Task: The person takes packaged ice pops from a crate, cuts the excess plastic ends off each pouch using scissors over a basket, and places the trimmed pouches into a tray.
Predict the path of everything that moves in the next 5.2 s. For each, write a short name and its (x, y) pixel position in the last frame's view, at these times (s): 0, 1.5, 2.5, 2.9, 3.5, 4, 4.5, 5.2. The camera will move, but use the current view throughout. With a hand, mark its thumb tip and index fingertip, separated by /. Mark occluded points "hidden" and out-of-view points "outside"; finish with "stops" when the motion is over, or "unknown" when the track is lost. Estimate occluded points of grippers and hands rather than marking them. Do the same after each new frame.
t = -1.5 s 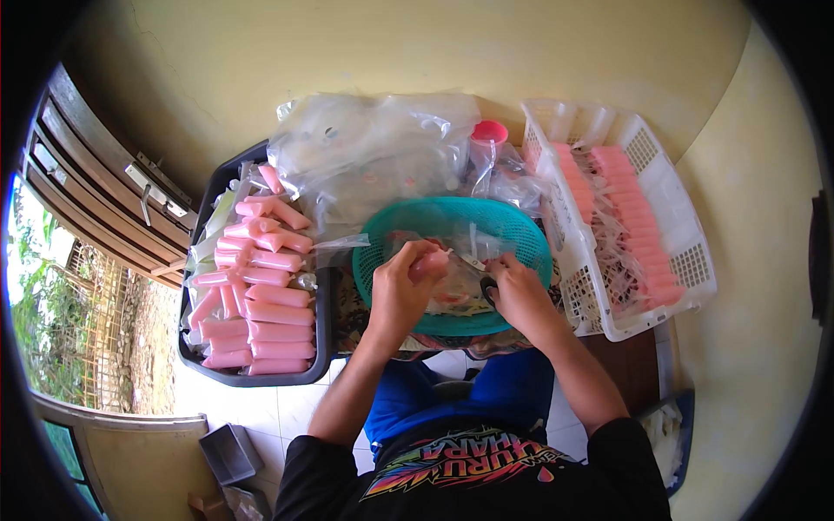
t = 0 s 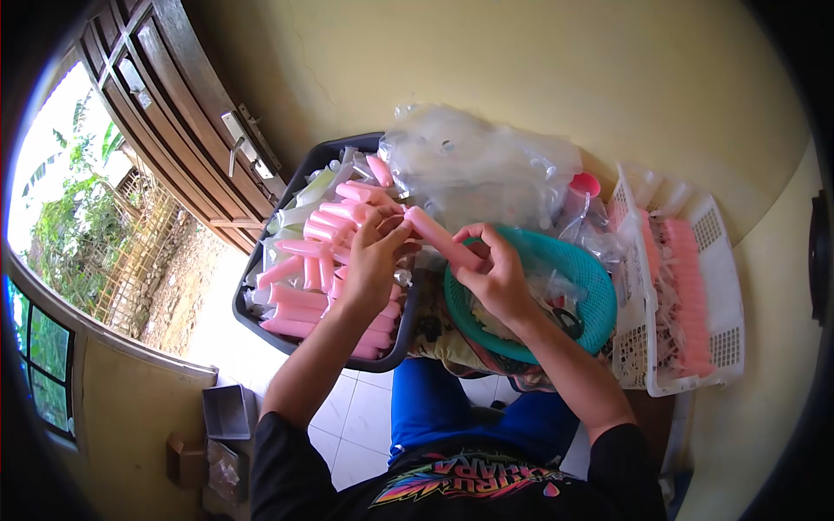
pink ice pop pouch: (440, 238) (364, 176) stops
pink ice pop pouch: hidden hidden hidden hidden (665, 303) (665, 303) (659, 302) (680, 286)
left hand: (405, 220)/(406, 210) (364, 185)/(363, 184) (428, 218)/(428, 212) (550, 309)/(551, 300) (669, 280)/(669, 273) (650, 288)/(645, 280) stops
right hand: (457, 266)/(457, 241) (369, 178)/(369, 169) (470, 245)/(469, 239) (581, 313)/(582, 305) (685, 271)/(685, 265) (649, 302)/(645, 298) (638, 312)/(624, 299) (666, 303)/(658, 299)

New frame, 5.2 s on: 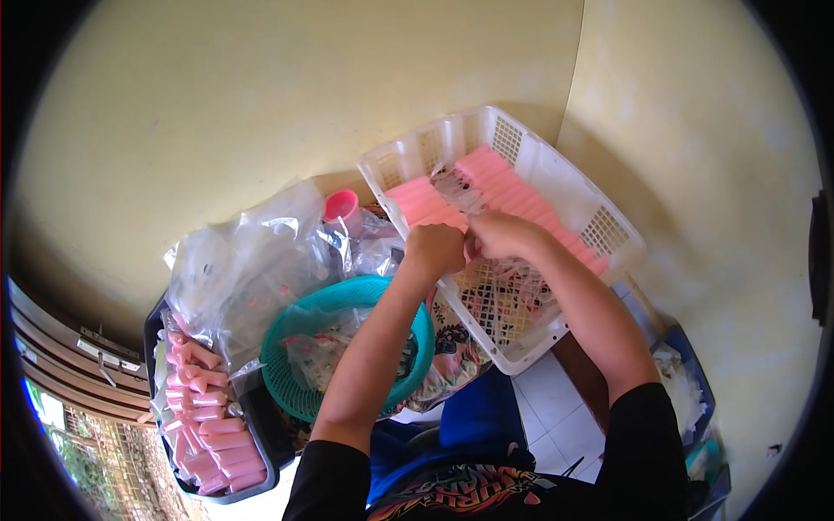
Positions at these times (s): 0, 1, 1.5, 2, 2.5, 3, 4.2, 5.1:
pink ice pop pouch: (467, 247) (364, 332) (317, 409) (302, 418) (312, 403) (311, 404) (293, 394) (322, 391)
left hand: (461, 259)/(451, 251) (394, 294)/(376, 274) (361, 374)/(344, 343) (344, 376)/(342, 356) (347, 368)/(351, 363) (351, 382)/(348, 380) (330, 368)/(335, 367) (353, 382)/(351, 392)
right hand: (487, 256)/(476, 259) (457, 330)/(452, 308) (356, 347)/(353, 331) (333, 359)/(330, 354) (343, 358)/(342, 354) (339, 359)/(339, 356) (325, 358)/(325, 364) (340, 353)/(339, 356)

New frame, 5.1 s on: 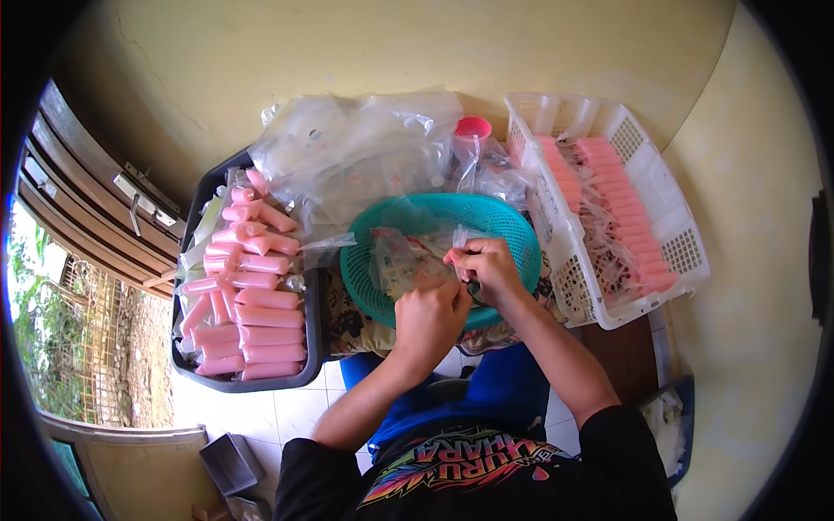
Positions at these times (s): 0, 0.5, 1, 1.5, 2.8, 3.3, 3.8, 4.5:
black-handled scissors: (474, 289) (474, 289) (474, 289) (474, 289) (480, 268) (500, 283) (503, 295) (489, 282)
pink ice pop pouch: (460, 276) (460, 274) (460, 273) (459, 280) (405, 277) (400, 246) (396, 243) (420, 252)
left hand: (461, 288)/(452, 299) (462, 294)/(452, 306) (465, 299)/(455, 311) (463, 301)/(455, 308) (414, 250)/(412, 233) (411, 237)/(406, 225) (408, 237)/(400, 224) (431, 249)/(427, 235)
right hand: (451, 257)/(445, 260) (449, 249)/(444, 253) (447, 244)/(446, 251) (451, 244)/(448, 250) (488, 289)/(485, 258) (495, 321)/(497, 275) (500, 338)/(507, 295) (491, 309)/(482, 287)

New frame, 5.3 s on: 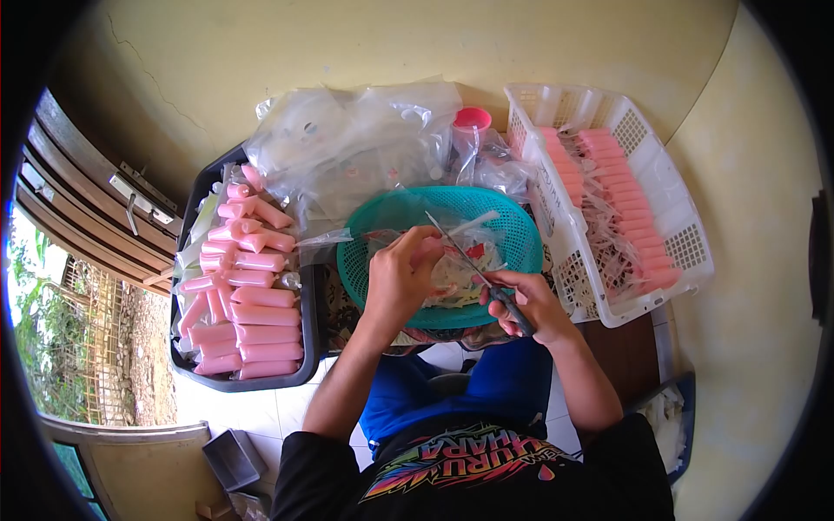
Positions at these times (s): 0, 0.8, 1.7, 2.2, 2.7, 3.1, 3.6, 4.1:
pink ice pop pouch: (425, 251) (424, 250) (412, 256) (408, 259) (391, 275) (295, 240) (243, 188) (247, 206)
left hand: (438, 251)/(434, 236) (436, 249)/(432, 235) (428, 254)/(414, 237) (421, 266)/(405, 234) (401, 279)/(385, 245) (276, 270)/(257, 239) (226, 200)/(221, 182) (234, 207)/(238, 193)
right hand: (489, 307)/(475, 282) (483, 305)/(474, 280) (486, 279)/(479, 258) (478, 270)/(479, 260) (404, 265)/(405, 248) (318, 234)/(322, 221) (263, 190)/(268, 186) (252, 186)/(250, 186)

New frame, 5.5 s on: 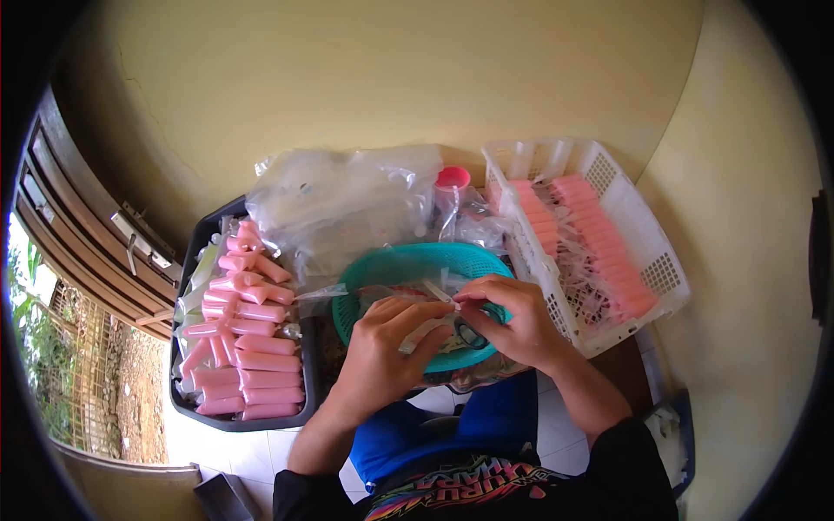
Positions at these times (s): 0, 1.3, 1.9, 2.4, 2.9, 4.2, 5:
pink ice pop pouch: hidden hidden hidden hidden (547, 241) (572, 180) (458, 306)
left hand: (442, 329)/(444, 306) (534, 240)/(534, 228) (536, 245)/(536, 233) (543, 233)/(538, 228) (541, 232)/(539, 229) (569, 194)/(566, 170) (462, 322)/(452, 262)
right hand: (468, 312)/(462, 298) (556, 247)/(552, 230) (546, 254)/(541, 237) (547, 248)/(537, 236) (549, 259)/(537, 234) (577, 209)/(578, 178) (479, 310)/(478, 286)

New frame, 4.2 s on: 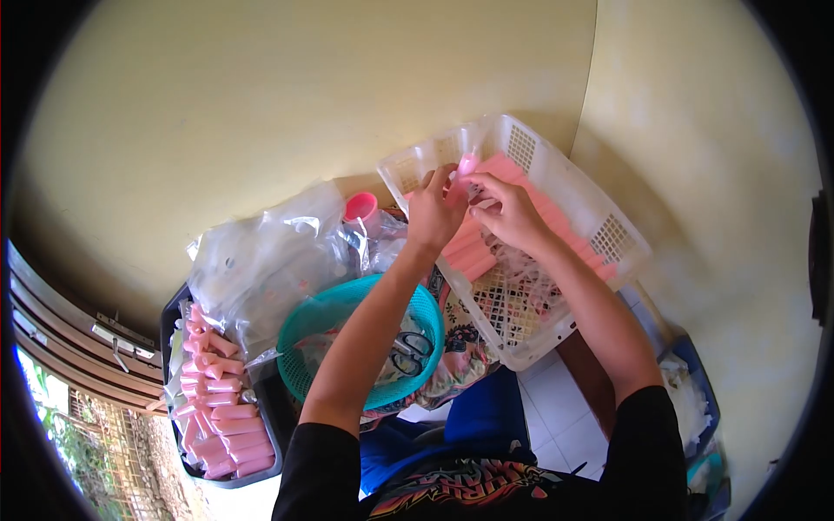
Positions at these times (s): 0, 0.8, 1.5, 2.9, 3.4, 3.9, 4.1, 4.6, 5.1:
pink ice pop pouch: (461, 180) (359, 353) (355, 366) (354, 357) (333, 390) (325, 379) (314, 356) (318, 353) (333, 360)
left hand: (465, 194)/(454, 169) (367, 367)/(341, 313) (363, 374)/(355, 344) (352, 373)/(357, 372) (319, 360)/(335, 351) (323, 358)/(320, 341) (314, 345)/(315, 336) (323, 344)/(320, 334) (339, 350)/(338, 340)
right hand: (474, 210)/(464, 177) (372, 357)/(369, 332) (348, 346)/(347, 341) (350, 322)/(347, 335) (396, 355)/(385, 336) (389, 368)/(388, 338) (401, 384)/(401, 356) (397, 400)/(393, 372) (390, 392)/(390, 369)

